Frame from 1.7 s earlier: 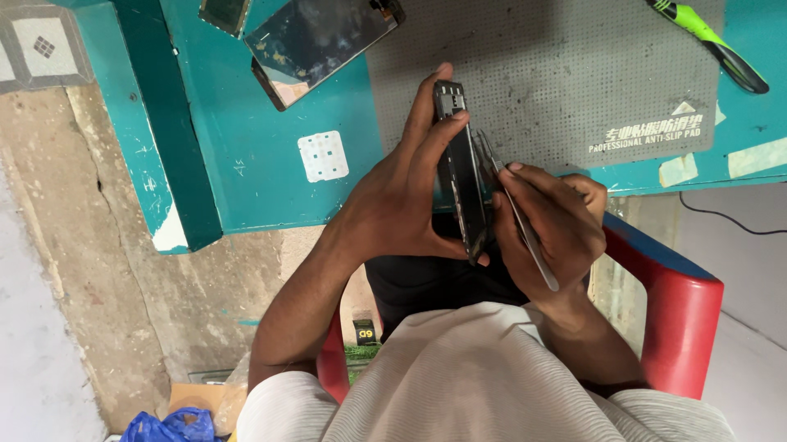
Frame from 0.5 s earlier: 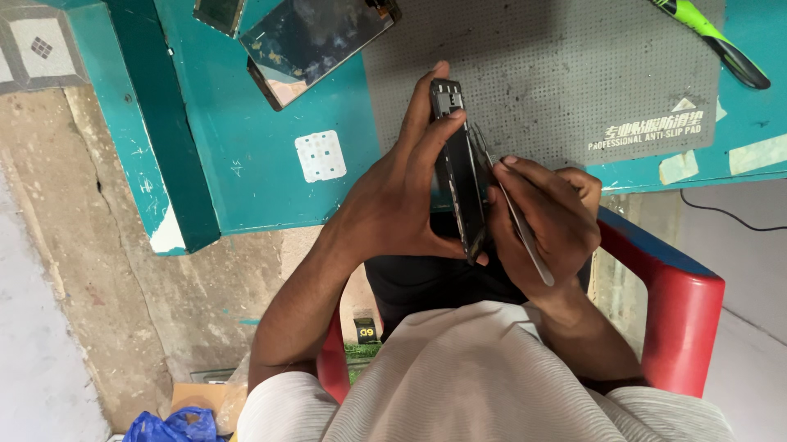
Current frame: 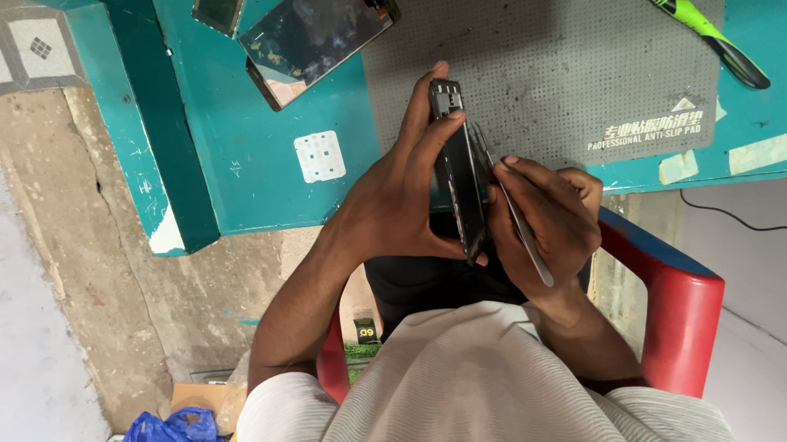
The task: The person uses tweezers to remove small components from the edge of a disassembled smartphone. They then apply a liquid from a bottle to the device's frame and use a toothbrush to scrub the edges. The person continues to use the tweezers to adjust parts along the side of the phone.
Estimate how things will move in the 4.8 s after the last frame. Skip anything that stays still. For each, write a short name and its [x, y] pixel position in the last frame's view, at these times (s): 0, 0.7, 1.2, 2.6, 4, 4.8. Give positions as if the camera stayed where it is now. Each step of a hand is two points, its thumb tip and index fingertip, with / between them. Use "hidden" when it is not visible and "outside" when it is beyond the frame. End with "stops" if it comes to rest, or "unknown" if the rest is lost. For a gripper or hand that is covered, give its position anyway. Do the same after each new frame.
metal tweezers: [515, 210] [514, 210] [515, 215] [514, 231] stops
left hand: [486, 261]/[457, 109] [484, 259]/[457, 110] [484, 261]/[459, 110] [486, 258]/[458, 111] [489, 252]/[461, 107] [491, 237]/[449, 95]
right hand: [492, 187]/[503, 166] [494, 189]/[503, 167] [495, 196]/[505, 175] [495, 210]/[507, 190] [497, 212]/[507, 193] [495, 216]/[505, 196]

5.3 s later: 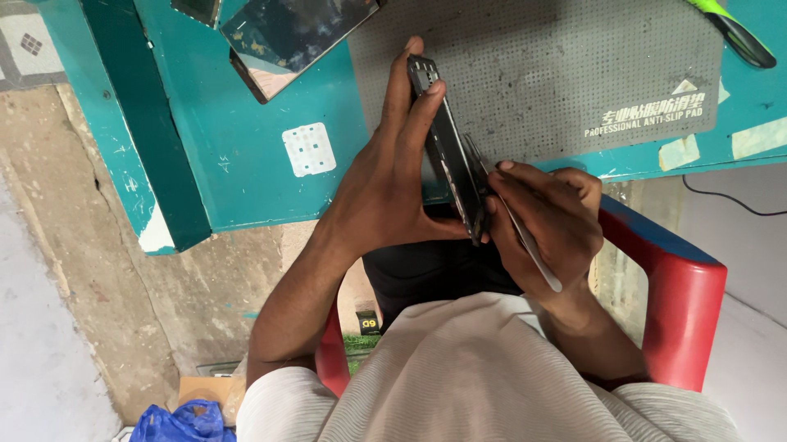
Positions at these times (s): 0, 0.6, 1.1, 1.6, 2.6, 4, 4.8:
black disassembled smartphone frame: [448, 150] [448, 151] [445, 151] [446, 151] [445, 151] [427, 150] [410, 177]
metal tweezers: [514, 216] [511, 212] [510, 206] [508, 208] [501, 197] [547, 191] [538, 184]
left hand: [489, 231]/[433, 91] [488, 232]/[437, 86] [487, 233]/[436, 87] [487, 229]/[434, 88] [485, 236]/[436, 89] [475, 242]/[405, 136] [465, 272]/[363, 184]
right hand: [492, 196]/[498, 175] [490, 194]/[499, 175] [489, 188]/[496, 169] [487, 187]/[497, 169] [482, 184]/[493, 165] [534, 169]/[543, 151] [527, 163]/[536, 147]

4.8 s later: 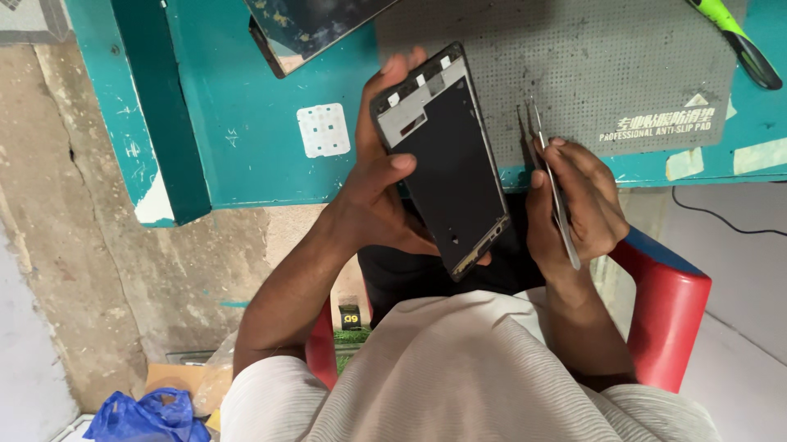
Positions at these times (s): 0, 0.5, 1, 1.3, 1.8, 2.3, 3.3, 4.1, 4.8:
black disassembled smartphone frame: [443, 162] [448, 164] [473, 145] stops
metal tweezers: [552, 184] [551, 184] [552, 194] [540, 186] [532, 183] [532, 178] [529, 163] [529, 178] [523, 153]
left hand: [480, 265]/[408, 161] [479, 261]/[422, 154] [495, 224]/[465, 97] [497, 222]/[472, 84] stops
right hand: [542, 163]/[554, 147] [539, 164]/[550, 149] [535, 173]/[545, 153] [523, 165]/[533, 143] [516, 165]/[525, 143] [516, 161]/[524, 136] [508, 142]/[515, 118] [509, 161]/[519, 137] [502, 133]/[513, 108]

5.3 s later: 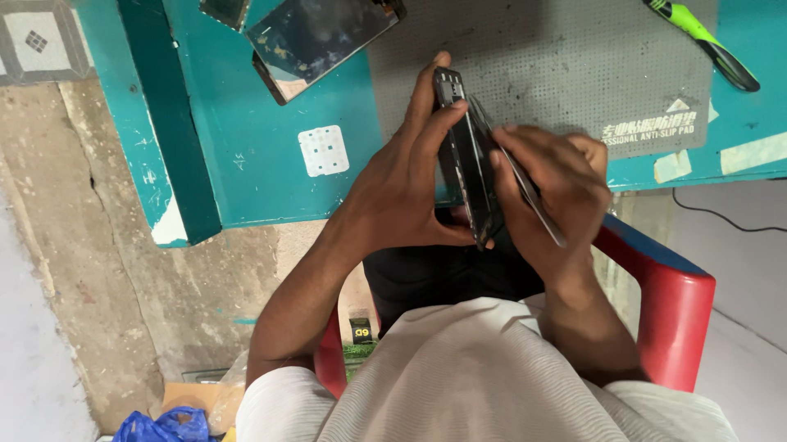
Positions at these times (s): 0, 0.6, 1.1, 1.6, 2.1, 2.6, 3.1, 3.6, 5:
black disassembled smartphone frame: [466, 157] [464, 154] [465, 155] [464, 155] [465, 159] [445, 220] [453, 225] stops
metal tweezers: [518, 173] [528, 166] [534, 190] [582, 226] [546, 89] stops
left hand: [492, 237]/[459, 104] [489, 235]/[464, 94] [491, 238]/[462, 95] [487, 238]/[465, 95] [489, 247]/[465, 111] [450, 301]/[417, 217] [460, 313]/[412, 233] [458, 298]/[415, 242] [459, 303]/[410, 234]
right hand: [491, 152]/[500, 127] [496, 148]/[506, 125] [503, 173]/[510, 152] [537, 199]/[550, 180] [599, 106]/[581, 63] [522, 185]/[501, 171] [525, 201]/[514, 189] [522, 203]/[519, 200] [538, 178]/[522, 184]

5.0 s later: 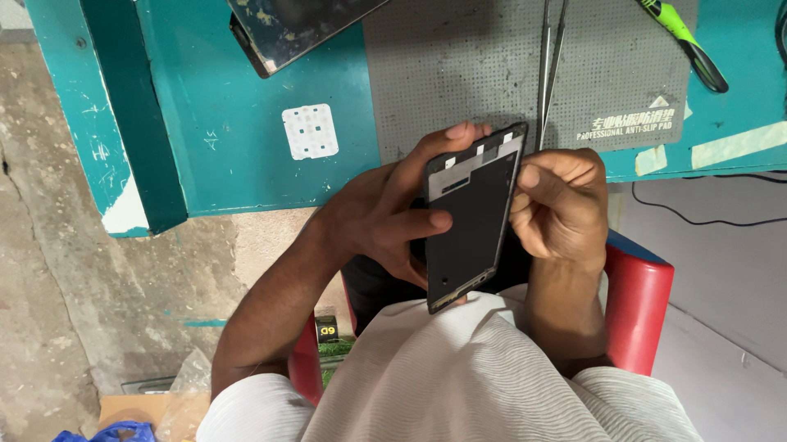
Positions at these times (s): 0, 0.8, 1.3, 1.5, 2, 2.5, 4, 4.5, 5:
black disassembled smartphone frame: [471, 216] [460, 214] [458, 217] [460, 221] [454, 250] [442, 242] [459, 262] [445, 256] [472, 261]
green and black toothbrush: [679, 33] [686, 27] [611, 160] [596, 225] [591, 147] [565, 140] [543, 200] [528, 205] [605, 184]
left hand: [460, 297]/[441, 218] [449, 300]/[433, 211] [454, 298]/[428, 213] [453, 305]/[429, 218] [440, 342]/[420, 229] [438, 343]/[405, 205] [436, 351]/[440, 209] [447, 345]/[407, 198] [462, 344]/[444, 254]
right hand: [533, 172]/[516, 178] [659, 38]/[674, 3] [594, 166]/[601, 143] [553, 215]/[568, 198] [562, 142]/[568, 134] [558, 158]/[548, 155] [554, 190]/[539, 192] [544, 204]/[533, 205] [587, 187]/[605, 160]

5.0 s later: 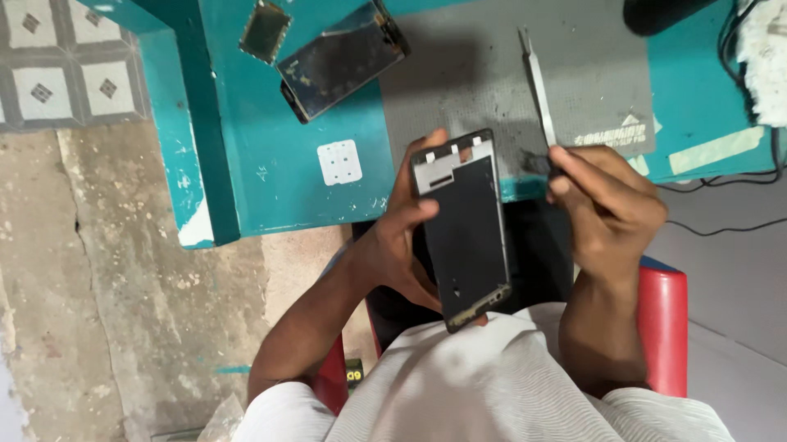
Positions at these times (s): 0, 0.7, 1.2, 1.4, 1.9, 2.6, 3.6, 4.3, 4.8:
black disassembled smartphone frame: [464, 228] [480, 235] [482, 238] [481, 236] [489, 231] [497, 237] [492, 239] [475, 223] [481, 224]
green and black toothbrush: [578, 182] [563, 228] [567, 231] [553, 216] [542, 233] [540, 228] [533, 229] [553, 238] [541, 224]
left hand: [468, 320]/[434, 202] [485, 315]/[454, 233] [485, 318]/[450, 237] [478, 312]/[454, 240] [483, 259]/[485, 242] [491, 281]/[501, 255] [480, 298]/[481, 256] [481, 304]/[465, 222] [482, 297]/[467, 228]
right hand: [552, 171]/[559, 145] [526, 225]/[530, 219] [528, 232]/[532, 224] [540, 227]/[536, 192] [544, 211]/[577, 169] [544, 198]/[570, 193] [534, 201]/[558, 201] [559, 204]/[576, 205] [543, 190]/[561, 189]

